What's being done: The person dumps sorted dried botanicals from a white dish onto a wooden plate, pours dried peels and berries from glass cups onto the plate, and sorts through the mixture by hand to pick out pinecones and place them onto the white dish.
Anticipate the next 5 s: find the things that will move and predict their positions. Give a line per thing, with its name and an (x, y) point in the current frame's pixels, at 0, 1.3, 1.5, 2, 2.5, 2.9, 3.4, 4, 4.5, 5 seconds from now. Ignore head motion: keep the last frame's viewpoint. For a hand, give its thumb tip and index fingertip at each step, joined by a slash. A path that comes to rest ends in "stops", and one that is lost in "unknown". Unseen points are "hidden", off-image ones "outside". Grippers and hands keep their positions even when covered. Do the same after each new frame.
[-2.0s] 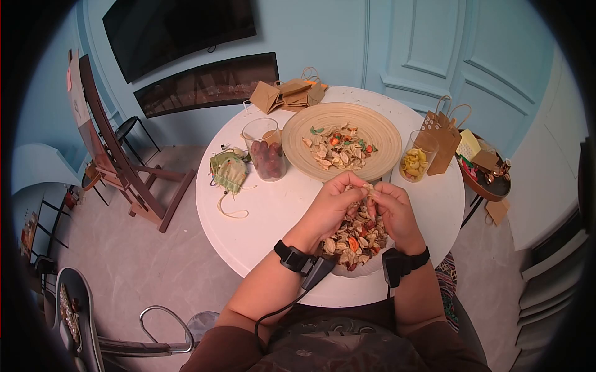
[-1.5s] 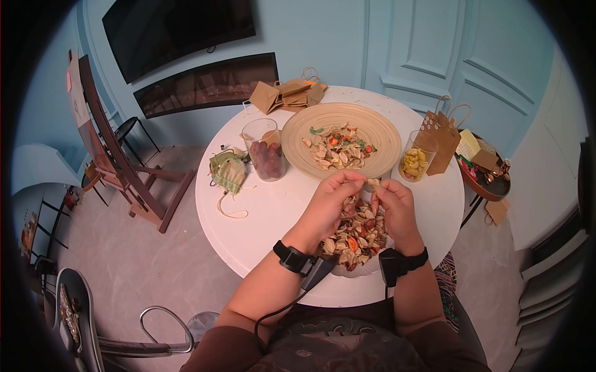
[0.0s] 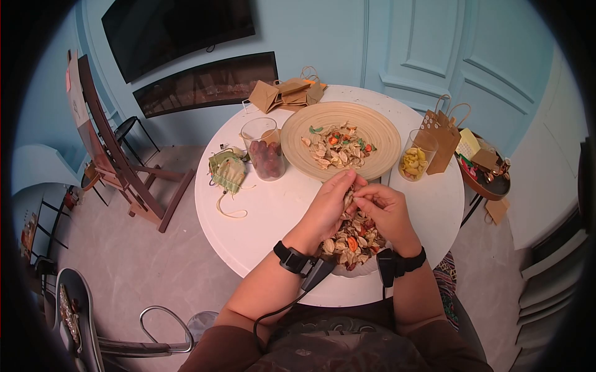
handful of dried botanicals: (347, 201) (349, 207) (349, 207) (350, 208) (349, 206) (348, 205) (349, 207) (351, 208) (336, 196) (325, 189)
small dried petal: (352, 196) (365, 185) (365, 185) (364, 185) (364, 184) (365, 185) (365, 186) (366, 186) (369, 182) (355, 196)
left hand: (349, 169)/(362, 182) (361, 183)/(361, 182) (360, 184)/(359, 182) (362, 186)/(359, 183) (359, 183)/(358, 179) (359, 185)/(358, 180) (361, 185)/(359, 181) (361, 186)/(358, 181) (342, 169)/(343, 170) (323, 162)/(326, 164)
right hand: (357, 200)/(353, 194) (371, 187)/(368, 184) (370, 187)/(366, 185) (370, 187)/(366, 187) (371, 189)/(365, 182) (371, 189)/(365, 184) (371, 188)/(365, 185) (372, 188)/(366, 186) (376, 184)/(371, 182) (358, 200)/(358, 193)

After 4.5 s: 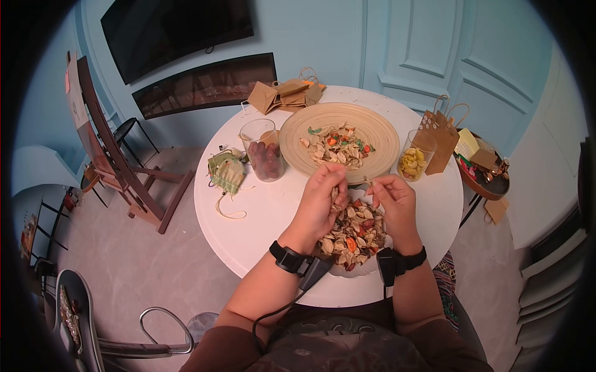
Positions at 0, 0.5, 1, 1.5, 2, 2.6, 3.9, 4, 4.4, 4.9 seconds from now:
handful of dried botanicals: (334, 197) (324, 190) (342, 197) (348, 201) (352, 208) (351, 208) (348, 208) (348, 208) (348, 208) (343, 206)
small dried petal: (368, 182) (354, 196) hidden hidden hidden hidden hidden hidden hidden hidden
thin dried petal: hidden hidden hidden (351, 201) (369, 184) stops
left hand: (340, 170)/(342, 170) (321, 163)/(324, 165) (338, 164)/(347, 172) (347, 169)/(358, 185) (359, 179)/(361, 189) (358, 179)/(360, 189) (359, 180)/(361, 182) (357, 180)/(362, 181) (357, 181)/(364, 180) (351, 176)/(354, 179)
right hand: (374, 185)/(370, 183) (357, 200)/(356, 194) (349, 211)/(348, 188) (356, 203)/(354, 194) (371, 189)/(371, 181) (369, 190)/(369, 181) (371, 190)/(370, 180) (372, 189)/(370, 180) (374, 187)/(372, 179) (377, 187)/(374, 179)

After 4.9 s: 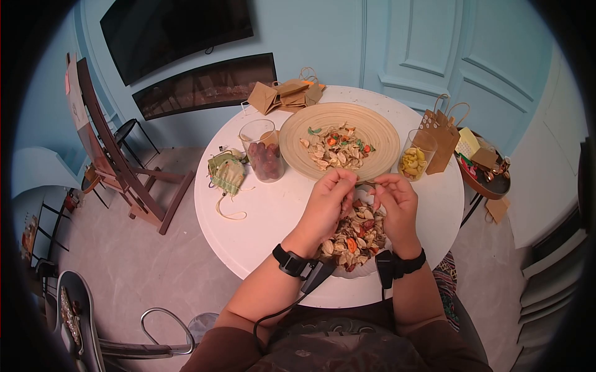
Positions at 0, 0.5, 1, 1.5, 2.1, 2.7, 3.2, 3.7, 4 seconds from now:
handful of dried botanicals: (343, 206) (332, 195) (350, 203) (351, 206) stops
thin dried petal: (367, 183) (354, 196) hidden hidden hidden hidden hidden hidden hidden
left hand: (351, 177)/(354, 179) (330, 165)/(337, 171) (350, 171)/(364, 181) (362, 180)/(369, 184) (361, 179)/(366, 186) (363, 182)/(363, 185) (357, 182)/(359, 183) (364, 186)/(366, 184) (363, 185)/(365, 185)
right hand: (377, 187)/(375, 180) (361, 201)/(354, 193) (356, 202)/(353, 185) (356, 200)/(359, 197) (370, 188)/(369, 184) (382, 182)/(377, 178) (381, 183)/(376, 179) (377, 183)/(375, 181) (374, 184)/(372, 183)

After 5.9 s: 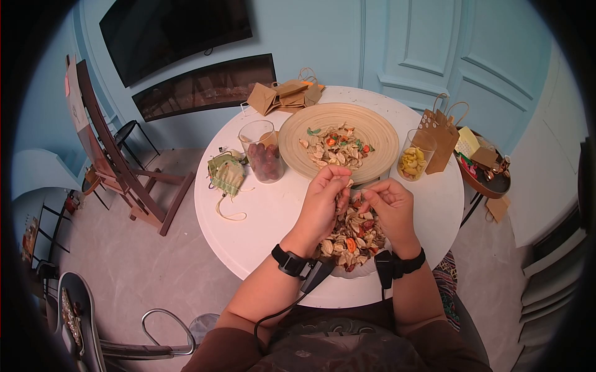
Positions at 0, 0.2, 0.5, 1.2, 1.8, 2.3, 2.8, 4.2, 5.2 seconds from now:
pale dried husk: hidden (349, 183) (352, 185) (358, 188) (361, 189) (363, 189) (358, 194) hidden hidden
right hand: (365, 192)/(367, 193) (362, 193)/(366, 189) (360, 197)/(363, 193) (361, 195)/(360, 181) (361, 197)/(361, 184) (363, 193)/(362, 184) (360, 198)/(357, 191) (339, 218)/(337, 204) (362, 195)/(369, 189)

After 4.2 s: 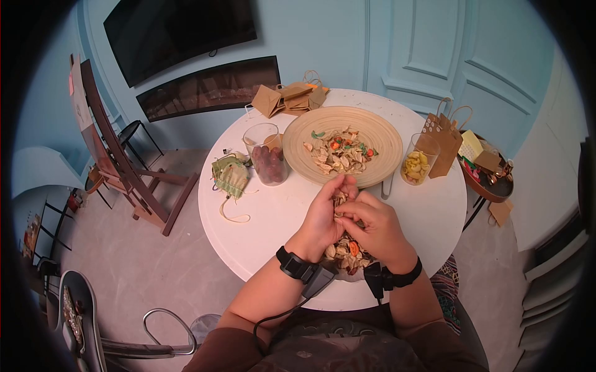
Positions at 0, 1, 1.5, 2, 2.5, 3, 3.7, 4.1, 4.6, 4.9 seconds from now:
handful of dried botanicals: (340, 199) (350, 203) (342, 201) (353, 213) (350, 211) (350, 211) (336, 195) (343, 202) (352, 209) (354, 211)
left hand: (336, 175)/(349, 181) (347, 178)/(358, 191) (336, 170)/(347, 190) (363, 185)/(365, 194) (356, 182)/(357, 193) (358, 183)/(358, 193) (326, 172)/(346, 174) (345, 178)/(357, 172) (360, 184)/(370, 176) (361, 186)/(371, 176)
right hand: (342, 222)/(341, 208) (366, 200)/(373, 194) (370, 194)/(376, 190) (371, 194)/(376, 190) (373, 196)/(373, 189) (367, 198)/(367, 191) (365, 199)/(364, 195) (365, 199)/(363, 195) (366, 199)/(363, 187) (365, 198)/(362, 185)

